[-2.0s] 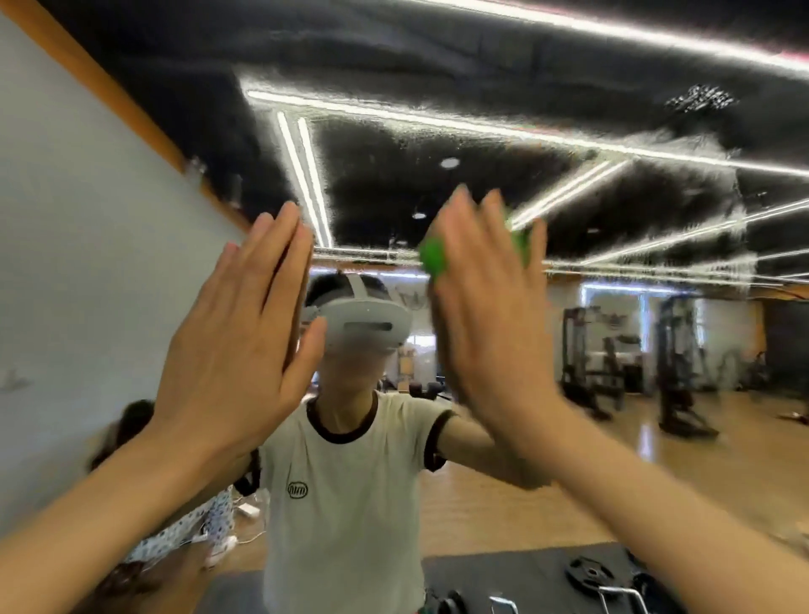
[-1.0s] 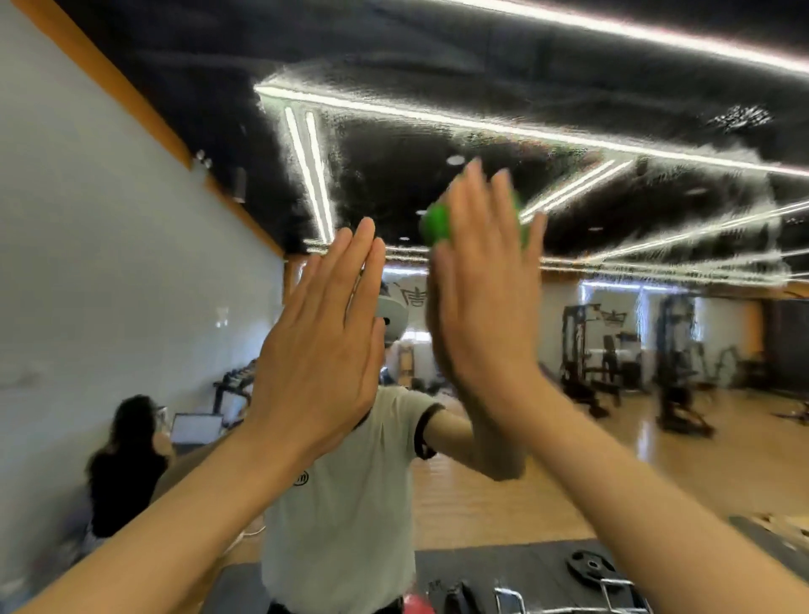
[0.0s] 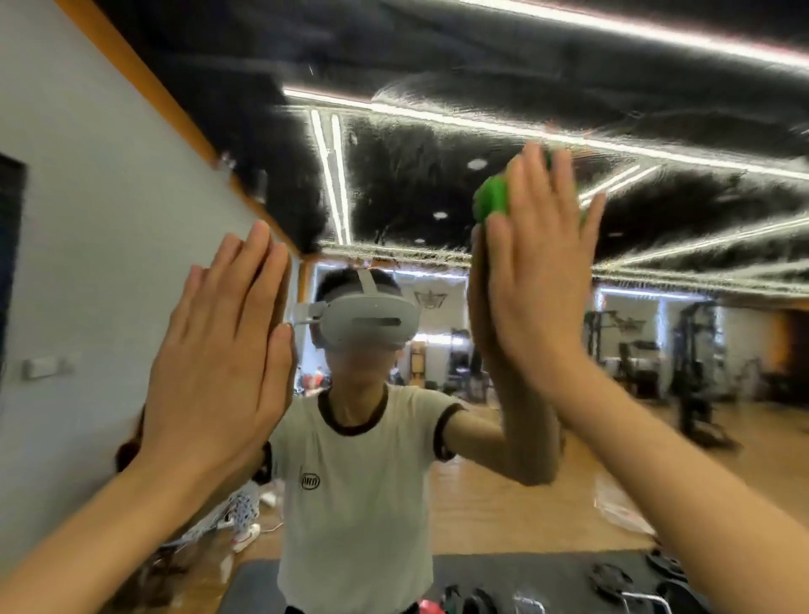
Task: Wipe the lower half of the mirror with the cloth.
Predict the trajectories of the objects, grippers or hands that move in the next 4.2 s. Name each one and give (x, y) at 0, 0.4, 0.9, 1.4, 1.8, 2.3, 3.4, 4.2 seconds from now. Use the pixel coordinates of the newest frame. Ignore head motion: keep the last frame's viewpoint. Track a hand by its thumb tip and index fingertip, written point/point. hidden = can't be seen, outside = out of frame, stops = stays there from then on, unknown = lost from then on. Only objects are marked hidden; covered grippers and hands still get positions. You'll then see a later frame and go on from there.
folded green cloth: (526, 200) (517, 175) (464, 195) (423, 192) (318, 416) (260, 426) (168, 406) (121, 95)
left hand: (283, 310)/(269, 236) (281, 312)/(267, 231) (282, 313)/(269, 233) (223, 327)/(225, 243) (113, 340)/(110, 256) (110, 339)/(103, 257) outside outside
right hand: (506, 210)/(525, 153) (492, 187)/(513, 122) (437, 209)/(452, 145) (401, 205)/(406, 149) (306, 442)/(259, 392) (234, 458)/(211, 395) (153, 439)/(114, 374) (61, 101)/(105, 36)

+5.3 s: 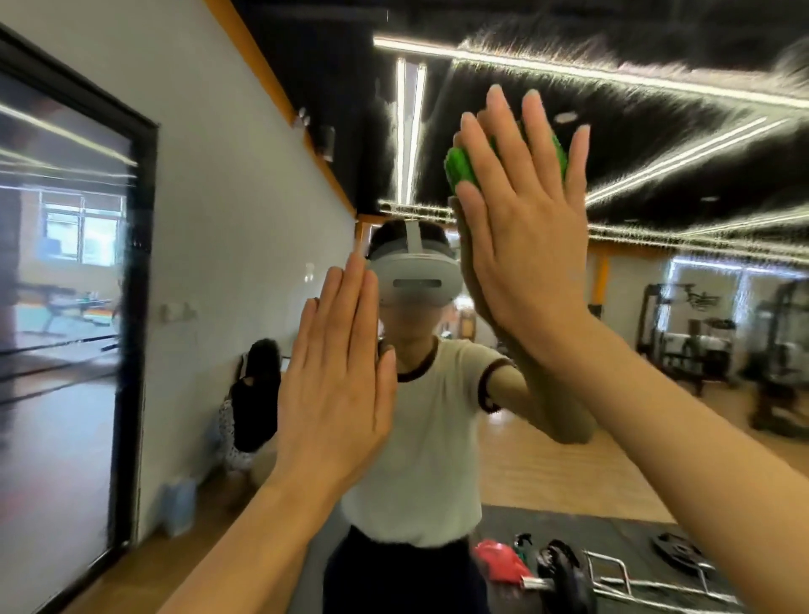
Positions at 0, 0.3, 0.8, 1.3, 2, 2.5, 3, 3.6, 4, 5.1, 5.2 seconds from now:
folded green cloth: (506, 161) (464, 461) (671, 292) (639, 344) (473, 419) (470, 456) (523, 465) (681, 440) (635, 386) (720, 458) (782, 344)
left hand: (384, 338)/(360, 264) (385, 339)/(365, 262) (412, 357)/(401, 285) (409, 359)/(396, 286) (404, 357)/(390, 288) (404, 359)/(392, 288) (403, 360)/(395, 288) (439, 370)/(427, 293) (527, 361)/(513, 290) (530, 364)/(524, 295) (533, 365)/(527, 294)
right hand: (473, 173)/(480, 113) (436, 484)/(421, 426) (658, 295)/(702, 239) (618, 350)/(666, 293) (444, 438)/(459, 377) (448, 484)/(464, 422) (501, 481)/(516, 422) (642, 446)/(683, 393) (602, 396)/(618, 333) (679, 468)/(675, 408) (758, 331)/(769, 272)

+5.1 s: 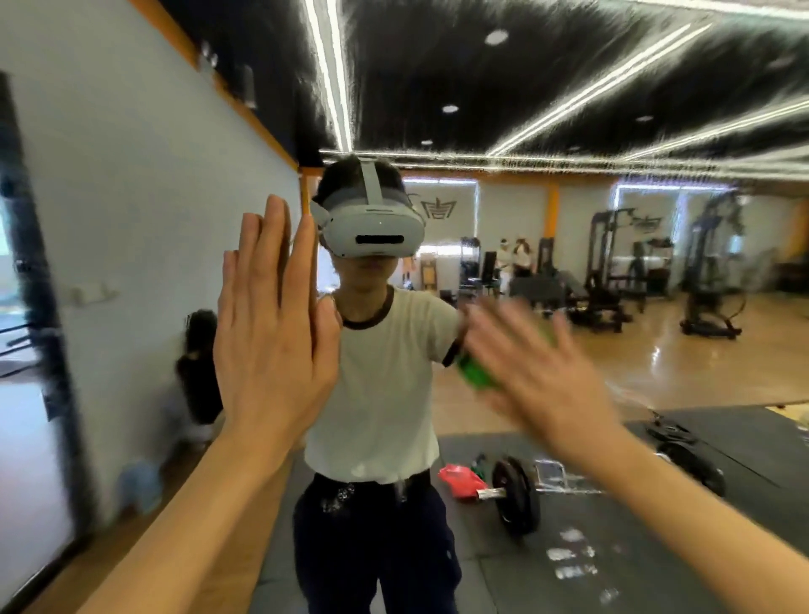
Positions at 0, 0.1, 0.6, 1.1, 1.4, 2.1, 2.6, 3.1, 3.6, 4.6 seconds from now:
folded green cloth: (506, 353) (555, 234) (573, 234) (573, 276) (554, 349) (600, 401) (613, 416) (655, 421) (668, 428) (750, 322)
left hand: (314, 286)/(289, 211) (315, 286)/(291, 210) (318, 289)/(292, 211) (336, 291)/(314, 215) (505, 288)/(508, 211) (513, 293)/(512, 222) (513, 297)/(510, 226) (527, 299)/(515, 228) (627, 294)/(639, 222) (634, 283)/(644, 210)
right hand: (477, 368)/(466, 311) (532, 224)/(543, 162) (544, 247)/(542, 190) (549, 293)/(536, 244) (529, 373)/(520, 326) (586, 425)/(564, 384) (594, 442)/(572, 402) (631, 444)/(614, 402) (646, 447)/(628, 407) (712, 340)/(739, 282)

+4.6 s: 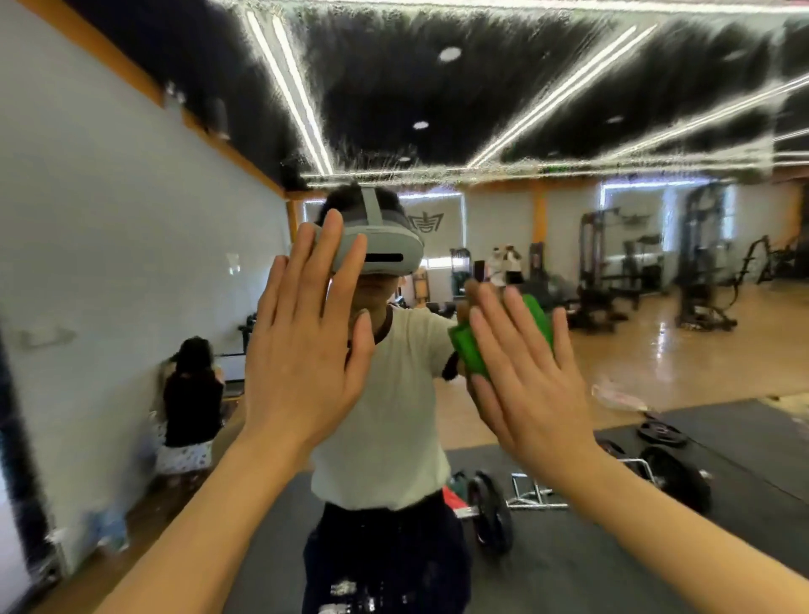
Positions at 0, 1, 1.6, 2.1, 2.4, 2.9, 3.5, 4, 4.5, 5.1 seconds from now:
folded green cloth: (502, 335) (582, 314) (615, 403) (652, 403) (679, 246) (708, 244) (580, 177) (560, 187) (572, 283) (624, 376)
left hand: (356, 303)/(344, 223) (468, 294)/(465, 224) (469, 297)/(471, 225) (472, 297)/(475, 226) (477, 297)/(485, 224) (489, 293)/(489, 222) (502, 292)/(488, 212) (501, 292)/(482, 213) (503, 290)/(494, 219) (488, 382)/(488, 315)
right hand: (475, 357)/(480, 293) (549, 332)/(563, 268) (584, 414)/(596, 355) (620, 410)/(637, 351) (652, 256)/(686, 195) (685, 251)/(721, 197) (561, 199)/(565, 135) (548, 208)/(541, 148) (550, 305)/(551, 243) (597, 394)/(614, 338)

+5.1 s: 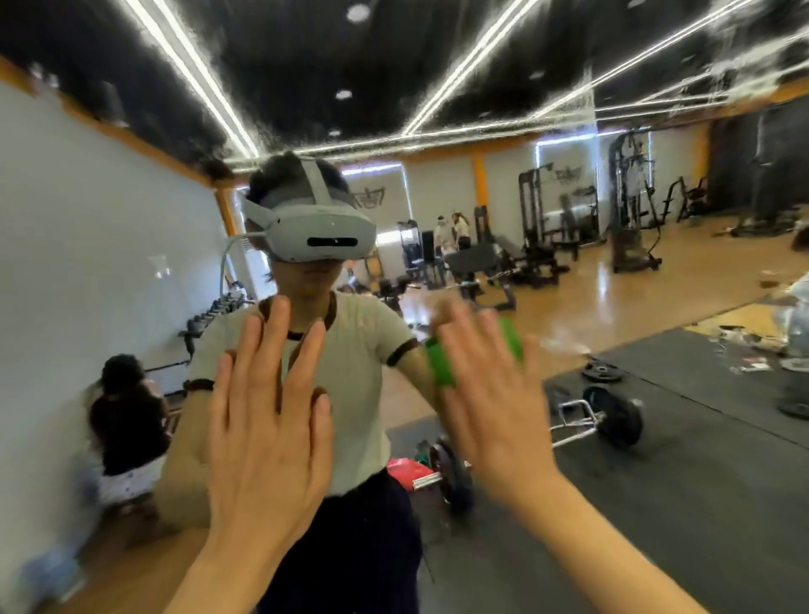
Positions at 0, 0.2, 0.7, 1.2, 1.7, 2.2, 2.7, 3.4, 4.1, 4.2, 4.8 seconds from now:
folded green cloth: (474, 351) (544, 359) (538, 398) (552, 423) (576, 409) (538, 468) (507, 517) (448, 365) (398, 578) (398, 579) (325, 522)
left hand: (316, 384)/(306, 309) (317, 385)/(301, 311) (317, 382)/(299, 314) (313, 381)/(295, 314) (330, 460)/(314, 389) (332, 458)/(312, 395) (331, 457)/(308, 396) (327, 460)/(308, 398) (208, 513)/(174, 449) (205, 511)/(169, 450) (211, 512)/(175, 454)
right hand: (453, 372)/(458, 312) (520, 356)/(565, 315) (505, 397)/(552, 356) (540, 418)/(578, 381) (563, 400)/(588, 355) (518, 492)/(508, 454) (492, 540)/(473, 513) (426, 386)/(441, 332) (399, 604)/(357, 582) (402, 608)/(355, 587) (325, 541)/(281, 516)

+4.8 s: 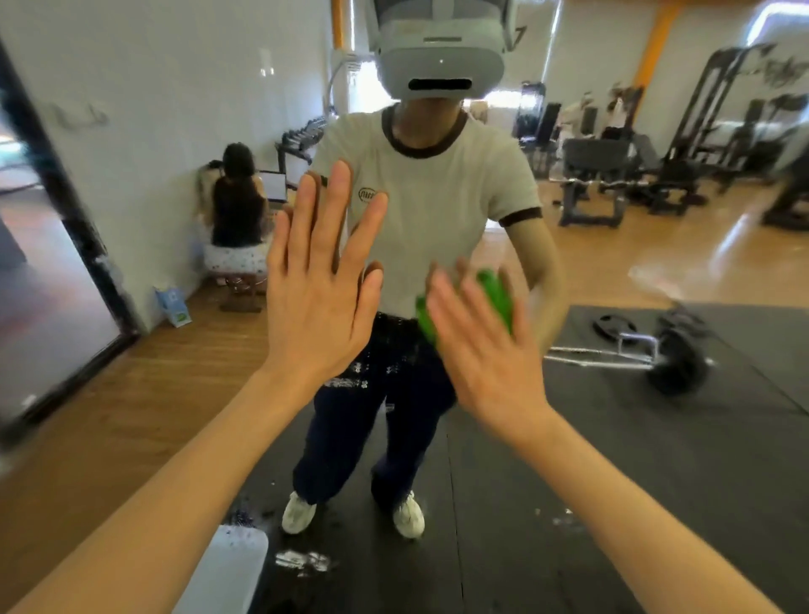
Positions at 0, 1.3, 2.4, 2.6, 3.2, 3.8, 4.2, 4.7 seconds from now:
folded green cloth: (465, 308) (385, 325) (318, 391) (305, 272) (397, 354) (316, 379) (325, 373) (282, 363)
left hand: (374, 257)/(364, 186) (231, 288)/(201, 230) (228, 292)/(197, 229) (229, 292)/(198, 227) (226, 292)/(200, 232) (233, 296)/(202, 233) (227, 292)/(202, 231) (222, 292)/(200, 230)
right hand: (451, 326)/(437, 283) (366, 347)/(366, 306) (297, 400)/(306, 366) (283, 285)/(298, 230) (382, 358)/(400, 319) (308, 400)/(287, 357) (303, 385)/(305, 345) (273, 378)/(255, 340)

